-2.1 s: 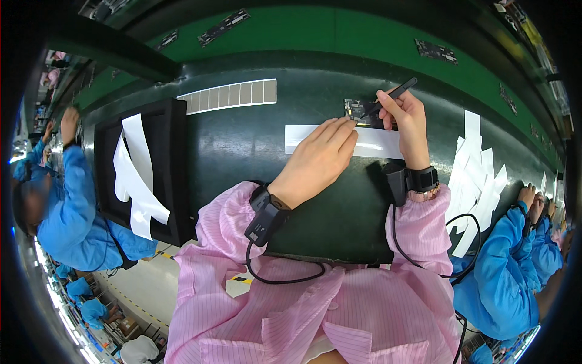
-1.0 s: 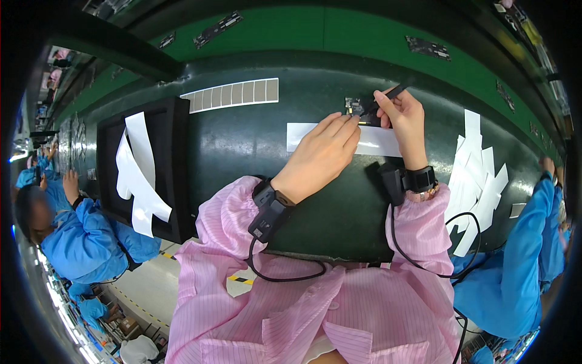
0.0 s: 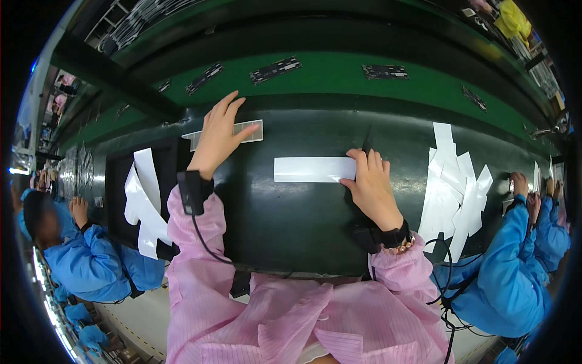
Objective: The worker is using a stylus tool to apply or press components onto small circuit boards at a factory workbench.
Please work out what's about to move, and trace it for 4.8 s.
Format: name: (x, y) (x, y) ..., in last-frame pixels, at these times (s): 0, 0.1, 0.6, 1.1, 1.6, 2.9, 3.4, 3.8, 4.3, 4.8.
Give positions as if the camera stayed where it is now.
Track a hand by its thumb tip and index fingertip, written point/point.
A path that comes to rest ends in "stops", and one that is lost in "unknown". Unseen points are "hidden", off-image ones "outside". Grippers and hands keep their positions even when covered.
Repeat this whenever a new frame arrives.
black tweezers: (367, 142) (364, 147) (480, 190) (443, 118) (389, 54) (431, 166) (374, 182) (388, 170) (385, 172) (383, 173)
small black circuit board: (386, 72) (386, 72) (386, 72) (386, 72) (366, 67) (375, 157) stops
white backing strip: (318, 169) (317, 168) (453, 167) hidden hidden hidden hidden hidden hidden hidden
strip of gray adhesive pads: (226, 134) (225, 136) (300, 174) (323, 179) (324, 178) (310, 183) (304, 183) stops
left hand: (253, 126)/(241, 98) (239, 143)/(229, 112) (324, 197)/(317, 158) (351, 210)/(355, 174) (349, 228)/(363, 196) (336, 228)/(345, 196) (347, 219)/(354, 198) (345, 213)/(351, 187) stops
right hand: (348, 178)/(351, 153) (349, 181)/(350, 163) (461, 196)/(469, 184) (406, 108)/(417, 88) (371, 72)/(375, 56) (433, 160)/(415, 141) (363, 177)/(365, 162) (376, 170)/(376, 162) (369, 174)/(372, 169) (369, 174)/(370, 169)

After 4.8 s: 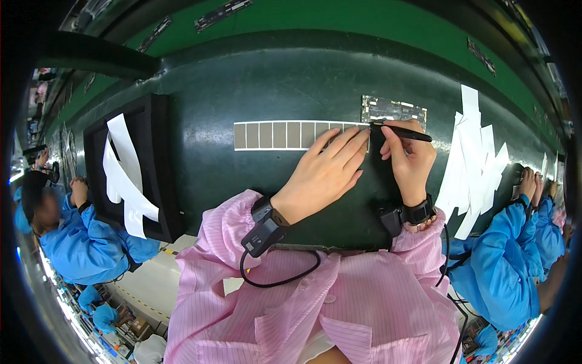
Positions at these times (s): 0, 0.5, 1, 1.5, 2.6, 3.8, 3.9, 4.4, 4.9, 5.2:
black tweezers: (402, 132) (403, 130) (415, 120) (412, 123) (433, 124) (398, 131) (398, 130) (413, 99) (410, 102) (407, 102)
left hand: (357, 173)/(364, 144) (357, 173)/(364, 146) (362, 164)/(370, 136) (360, 165)/(368, 138) (365, 176)/(372, 146) (359, 173)/(367, 145) (359, 173)/(366, 144) (369, 153)/(375, 123) unknown
right hand: (384, 131)/(386, 126) (383, 127)/(385, 125) (398, 116)/(398, 113) (394, 119)/(395, 116) (419, 118)/(424, 109) (379, 126)/(383, 124) (379, 125)/(382, 124) (399, 94)/(401, 95) (395, 95)/(397, 98) (392, 96)/(394, 99)

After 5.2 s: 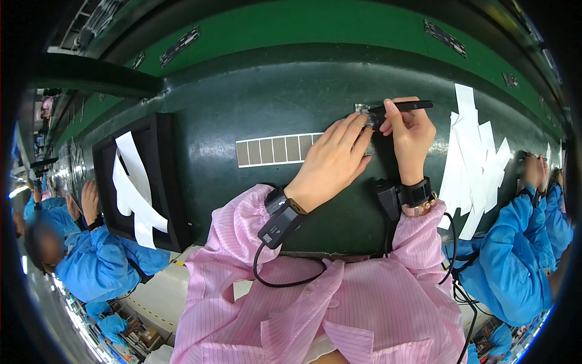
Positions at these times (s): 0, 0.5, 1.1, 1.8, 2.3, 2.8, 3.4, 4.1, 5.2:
black tweezers: (401, 106) (398, 106) (401, 108) (402, 107) (400, 108) (415, 103) (449, 113) (458, 115) (396, 131)
small black circuit board: (381, 117) (381, 117) (381, 117) (381, 117) (381, 117) (380, 114) (320, 16) (274, 18) (274, 18)
small black circuit board: (445, 38) (445, 38) (445, 38) (445, 38) (445, 38) (445, 38) (445, 38) (417, 32) (373, 110)
right hand: (386, 102)/(389, 105) (384, 103)/(388, 105) (386, 103)/(389, 105) (387, 103)/(390, 105) (386, 103)/(389, 106) (404, 99)/(406, 97) (441, 105)/(441, 102) (448, 104)/(446, 103) (379, 131)/(383, 128)

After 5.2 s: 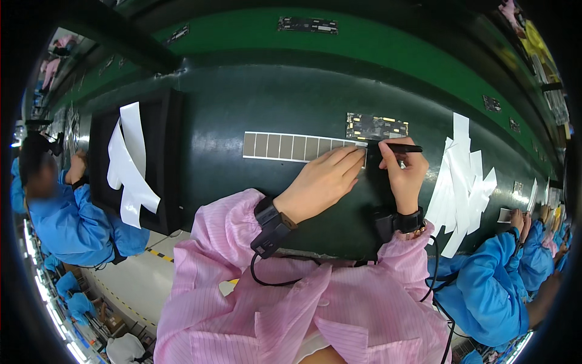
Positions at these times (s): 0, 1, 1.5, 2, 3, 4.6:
black tweezers: (396, 147) (398, 146) (400, 132) (394, 133) (393, 132) (402, 118)
left hand: (353, 182)/(362, 159) (357, 187)/(363, 160) (356, 183)/(364, 159) (350, 173)/(355, 151) (350, 173)/(356, 147) (355, 167)/(361, 139)
right hand: (380, 145)/(384, 143) (383, 142)/(387, 142) (384, 128)/(387, 127) (378, 129)/(381, 127) (379, 128)/(381, 127) (389, 113)/(390, 115)

